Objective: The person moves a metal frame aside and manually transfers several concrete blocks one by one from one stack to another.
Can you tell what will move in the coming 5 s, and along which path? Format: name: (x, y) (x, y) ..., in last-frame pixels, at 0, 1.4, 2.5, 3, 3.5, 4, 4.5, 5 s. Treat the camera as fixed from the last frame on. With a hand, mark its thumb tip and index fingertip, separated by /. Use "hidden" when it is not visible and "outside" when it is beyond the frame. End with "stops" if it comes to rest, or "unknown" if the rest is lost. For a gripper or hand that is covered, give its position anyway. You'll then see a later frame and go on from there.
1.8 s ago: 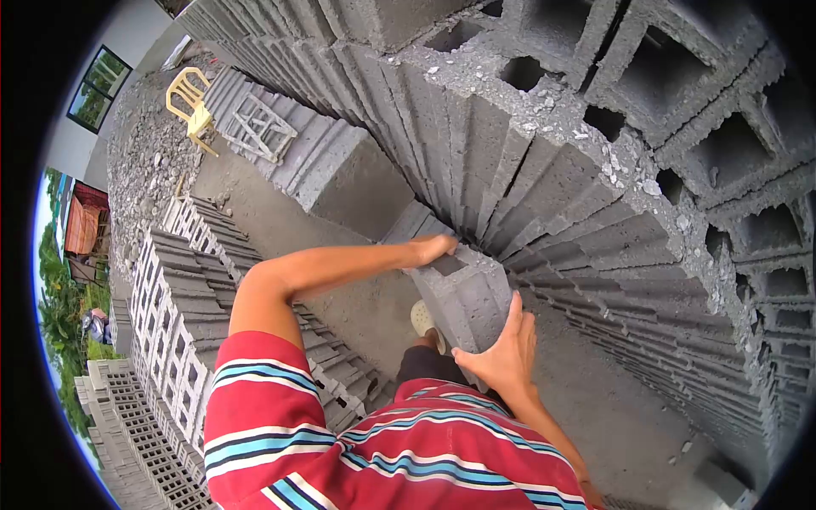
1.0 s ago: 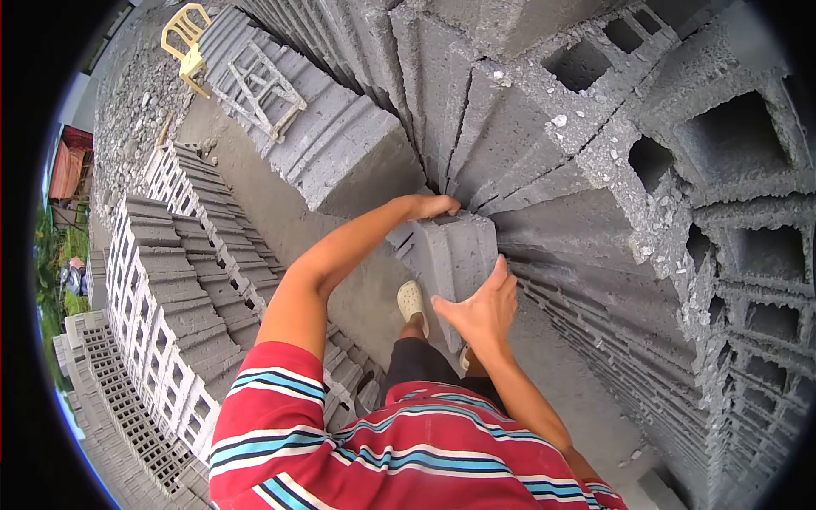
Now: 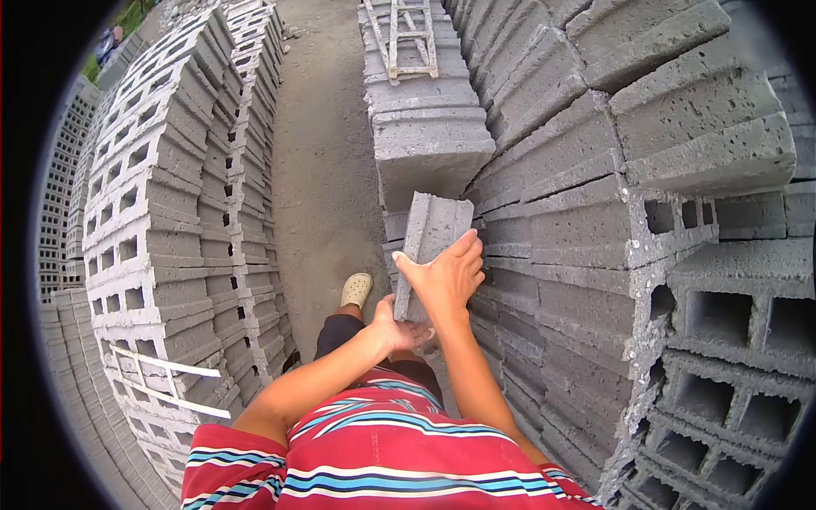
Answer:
gray hollow concrete block: (433, 249) (430, 242) (442, 229) (441, 232) (446, 230) (444, 226) (438, 197) (438, 197)
left hand: (393, 293)/(424, 308) (348, 199)/(352, 246) (371, 147)/(370, 195) (388, 181)/(392, 191) (409, 184)/(409, 184) (406, 181)/(411, 180) (355, 190)/(374, 196) (338, 328)/(347, 324)
right hand: (404, 257)/(476, 229) (451, 165)/(475, 198) (483, 142)/(501, 176) (469, 189)/(468, 209) (466, 189)/(468, 194) (467, 189)/(467, 197) (467, 180)/(472, 199) (465, 180)/(478, 198)

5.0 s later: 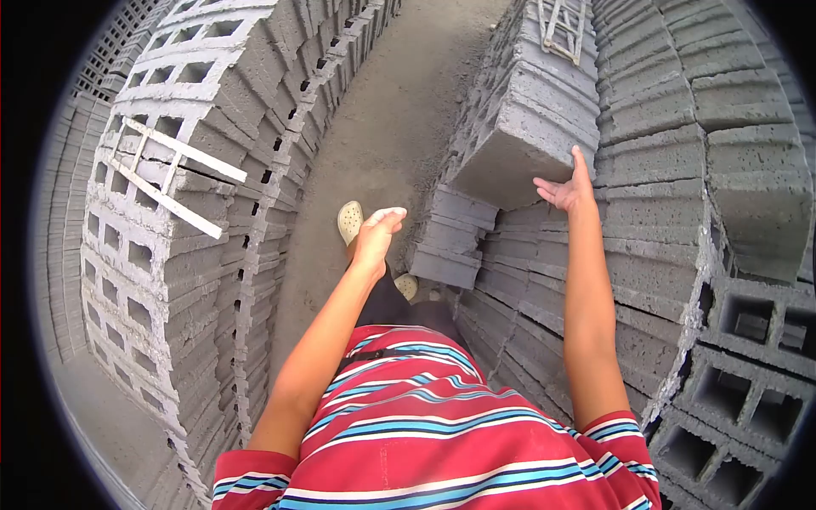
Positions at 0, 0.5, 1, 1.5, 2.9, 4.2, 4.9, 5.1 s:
gray hollow concrete block: hidden hidden hidden (112, 458) hidden (91, 408) (95, 413) (98, 405)
left hand: (399, 210)/(406, 212) (343, 205)/(360, 237) (332, 249)/(374, 230) (270, 434)/(256, 404) (189, 506)/(194, 498) unknown
right hand: (576, 144)/(565, 173) (550, 173)/(534, 197) (406, 248)/(408, 231) (324, 433)/(276, 406) (128, 477)/(117, 459) (100, 428)/(95, 398) (132, 437)/(105, 383) (135, 448)/(94, 399)

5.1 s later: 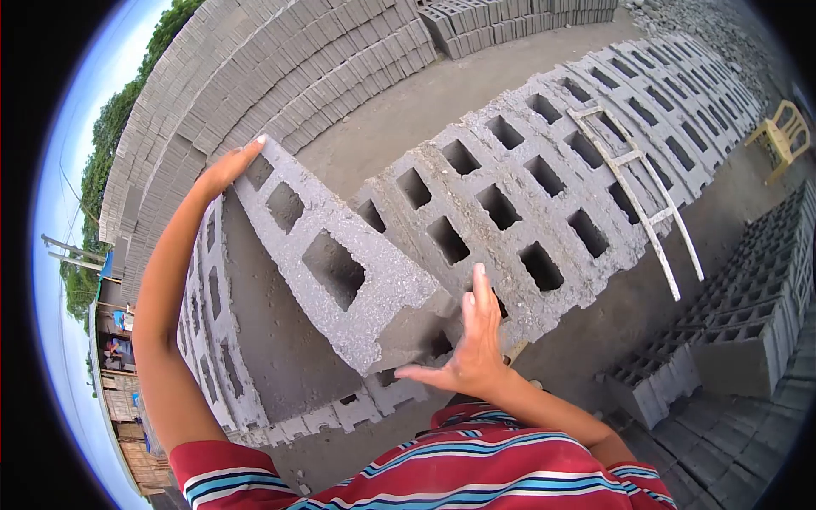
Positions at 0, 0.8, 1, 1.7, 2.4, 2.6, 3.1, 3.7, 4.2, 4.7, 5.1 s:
gray hollow concrete block: (342, 261) (323, 252) (321, 254) hidden (699, 459) (695, 444) (692, 431) (701, 422) (742, 405) (727, 394) (728, 398)
left hand: (261, 141)/(255, 160) (254, 117)/(257, 144) (233, 94)/(240, 133) unknown
right hand: (405, 371)/(468, 289) (412, 366)/(482, 274) (466, 408)/(591, 294) unknown

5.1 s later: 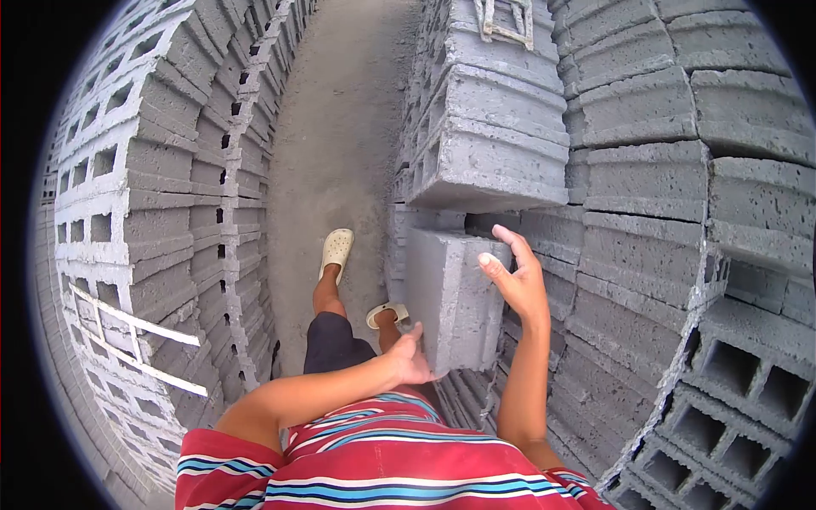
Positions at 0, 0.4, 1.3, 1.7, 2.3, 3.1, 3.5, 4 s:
gray hollow concrete block: (454, 300) (461, 302) (484, 252) (485, 242) (493, 245) (497, 241) stops
left hand: (421, 322)/(449, 331) (426, 332)/(440, 339) (410, 192)/(397, 237) (430, 165)/(412, 211) (448, 195)/(430, 213) (475, 213)/(456, 216) (490, 207)/(476, 215) (477, 206)/(465, 212)
right hand: (484, 257)/(499, 228) (493, 232)/(469, 236) (575, 271)/(551, 251) (570, 271)/(552, 254) (558, 261)/(550, 251) (533, 255)/(526, 243) stops

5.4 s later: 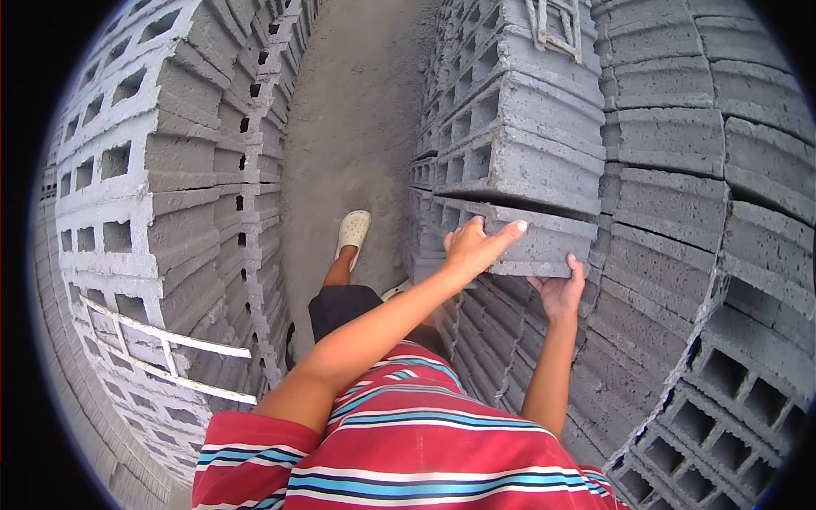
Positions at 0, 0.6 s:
gray hollow concrete block: (523, 240) (538, 254)
left hand: (522, 231)/(477, 224) (521, 250)/(498, 237)
right hand: (572, 256)/(557, 245) (576, 264)/(541, 254)

